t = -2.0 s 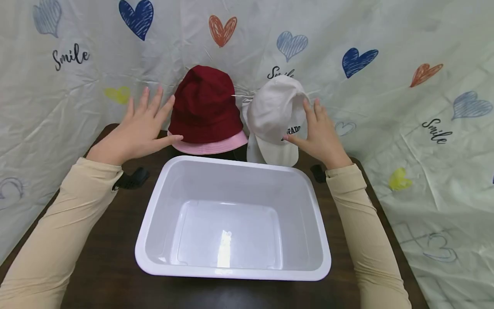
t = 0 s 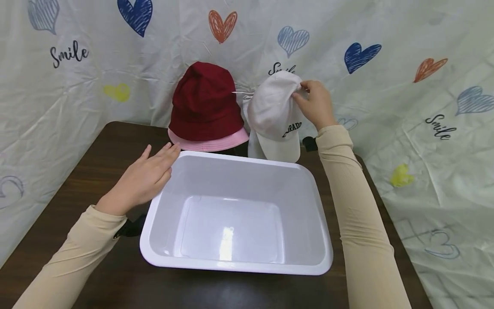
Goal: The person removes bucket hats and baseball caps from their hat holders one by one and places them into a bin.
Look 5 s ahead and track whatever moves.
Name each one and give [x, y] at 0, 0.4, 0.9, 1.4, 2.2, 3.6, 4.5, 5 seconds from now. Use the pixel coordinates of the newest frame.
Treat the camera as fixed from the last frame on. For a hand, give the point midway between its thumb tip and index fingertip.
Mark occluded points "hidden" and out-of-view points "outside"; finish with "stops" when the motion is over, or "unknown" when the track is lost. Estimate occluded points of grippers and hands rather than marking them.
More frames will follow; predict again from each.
cream Colorado baseball cap: [276, 113] [275, 114] [275, 113] [275, 113] [275, 115] [280, 106] [292, 95] [302, 88]
right hand: [304, 88] [303, 85] [300, 87] [300, 87] [303, 92] [314, 80] [331, 66] [346, 52]

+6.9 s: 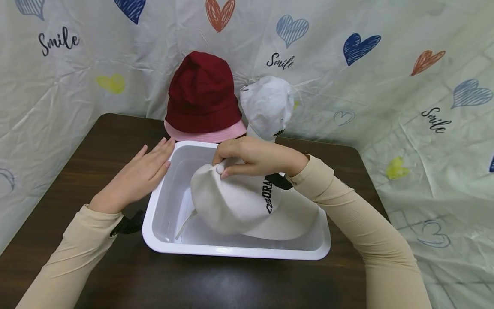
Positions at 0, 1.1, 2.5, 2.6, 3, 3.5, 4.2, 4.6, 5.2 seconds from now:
cream Colorado baseball cap: [245, 203] [225, 220] [227, 218] stops
right hand: [225, 174] [219, 200] [215, 191] [217, 188] [234, 167] [269, 125] [299, 93] [299, 89] [290, 88]

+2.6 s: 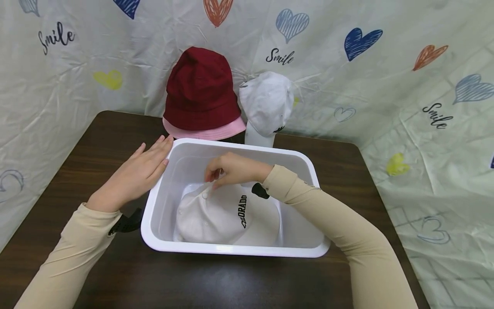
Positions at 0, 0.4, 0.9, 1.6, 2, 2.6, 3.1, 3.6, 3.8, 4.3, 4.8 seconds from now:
right hand: [216, 186] [233, 165] [269, 122] [299, 89] [299, 86] [290, 85] [289, 88] [289, 92] stops

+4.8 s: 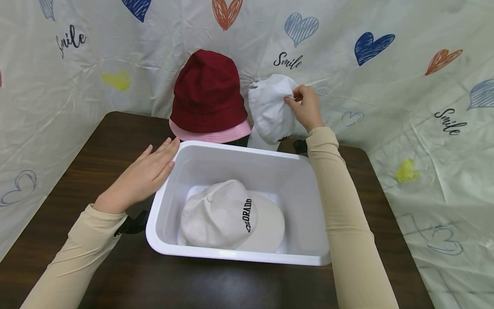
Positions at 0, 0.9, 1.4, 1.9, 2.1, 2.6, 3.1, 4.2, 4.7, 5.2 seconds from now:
white baseball cap with black logo: [272, 109] [272, 109] [276, 108] [282, 109] [280, 110] [276, 110] [279, 109] [290, 106] [298, 102] [313, 91]
right hand: [297, 97] [299, 94] [304, 88] [307, 83] [303, 84] [298, 89] [302, 85] [317, 76] [328, 66] [354, 50]

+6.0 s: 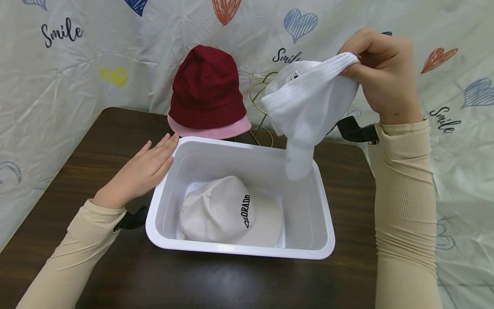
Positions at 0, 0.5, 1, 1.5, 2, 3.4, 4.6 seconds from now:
white baseball cap with black logo: [307, 105] [290, 131] [277, 158] [257, 181] [251, 193] [242, 208] [221, 213]
right hand: [343, 63] [320, 99] [289, 134] [242, 170] [237, 192] [265, 189] [200, 197]

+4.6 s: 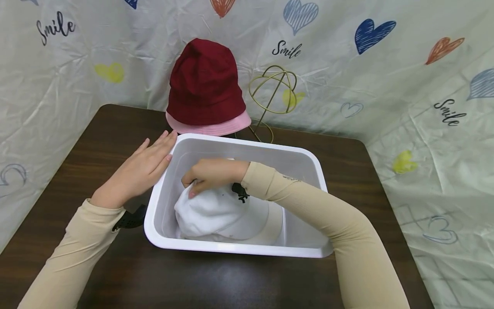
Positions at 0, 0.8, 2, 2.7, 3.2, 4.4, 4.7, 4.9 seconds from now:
right hand: [199, 195] [200, 197] [211, 165] [230, 126] [234, 104] [235, 72] [233, 70] [233, 69]

